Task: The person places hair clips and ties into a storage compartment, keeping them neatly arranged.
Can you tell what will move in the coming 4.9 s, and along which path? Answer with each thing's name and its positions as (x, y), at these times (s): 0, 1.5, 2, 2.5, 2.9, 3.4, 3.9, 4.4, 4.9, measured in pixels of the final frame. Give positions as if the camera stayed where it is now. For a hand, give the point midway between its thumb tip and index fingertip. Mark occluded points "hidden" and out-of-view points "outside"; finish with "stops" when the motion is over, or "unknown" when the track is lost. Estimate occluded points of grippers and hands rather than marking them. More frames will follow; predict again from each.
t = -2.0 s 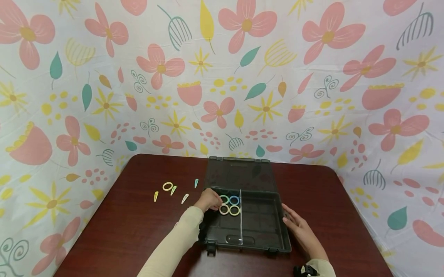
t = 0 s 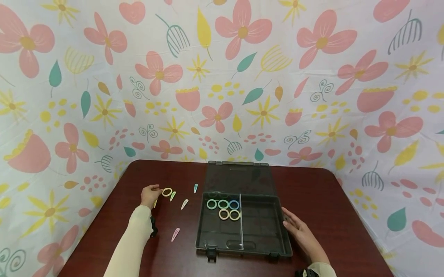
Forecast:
yellow hair tie: (167, 192) (175, 188) (187, 185) (205, 194) (211, 199) (214, 204) (215, 207) stops
left hand: (168, 188) (179, 187) (191, 185) (208, 192) (215, 196) (220, 201) (221, 203) stops

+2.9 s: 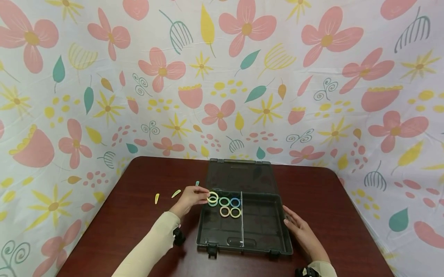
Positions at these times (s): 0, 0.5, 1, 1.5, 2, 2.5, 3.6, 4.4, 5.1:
yellow hair tie: (212, 197) (215, 202) (216, 204) (216, 206) (216, 207) (215, 208) (214, 211) stops
left hand: (216, 194) (221, 199) (222, 201) (223, 203) (223, 204) (223, 205) (221, 202) (200, 188) (192, 196)

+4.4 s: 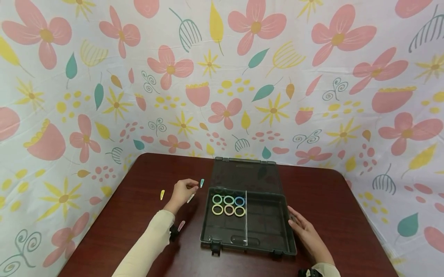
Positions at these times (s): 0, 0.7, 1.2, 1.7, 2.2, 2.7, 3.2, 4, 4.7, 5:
white hair clip: (191, 198) (191, 198) (191, 197) (191, 197) (194, 186) (207, 178) (226, 178) (263, 186) (279, 204) (279, 205)
left hand: (205, 186) (197, 194) (198, 196) (199, 195) (202, 184) (215, 176) (234, 175) (271, 185) (286, 204) (287, 205)

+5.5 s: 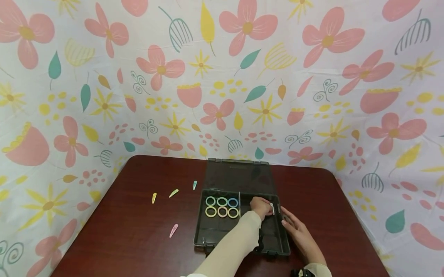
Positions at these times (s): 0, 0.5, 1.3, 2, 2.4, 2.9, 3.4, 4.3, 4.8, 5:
pink hair clip: (173, 230) (173, 230) (173, 230) (173, 230) (173, 230) (173, 230) (175, 229) (177, 219) (190, 196) (202, 191)
left hand: (279, 207) (280, 206) (261, 185) (205, 186) (183, 205) (179, 222) (181, 227) (185, 219) (198, 194) (209, 190)

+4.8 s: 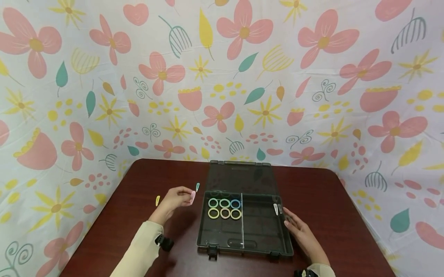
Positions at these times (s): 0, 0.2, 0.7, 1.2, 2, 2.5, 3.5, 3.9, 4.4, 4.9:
pink hair clip: (192, 197) (204, 193) (233, 187) (254, 189) (270, 200) (271, 208) stops
left hand: (200, 195) (211, 191) (241, 185) (262, 186) (278, 200) (279, 207) (279, 207) (279, 207) (276, 199) (254, 181)

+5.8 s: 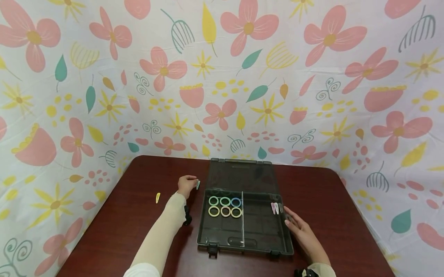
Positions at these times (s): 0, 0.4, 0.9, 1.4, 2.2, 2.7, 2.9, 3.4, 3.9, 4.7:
light blue hair clip: (198, 185) (198, 184) (198, 184) (201, 176) (248, 179) (269, 190) (271, 195) (270, 205) (269, 208) (269, 208)
left hand: (205, 179) (204, 182) (205, 184) (208, 174) (256, 177) (277, 189) (279, 194) (277, 205) stops

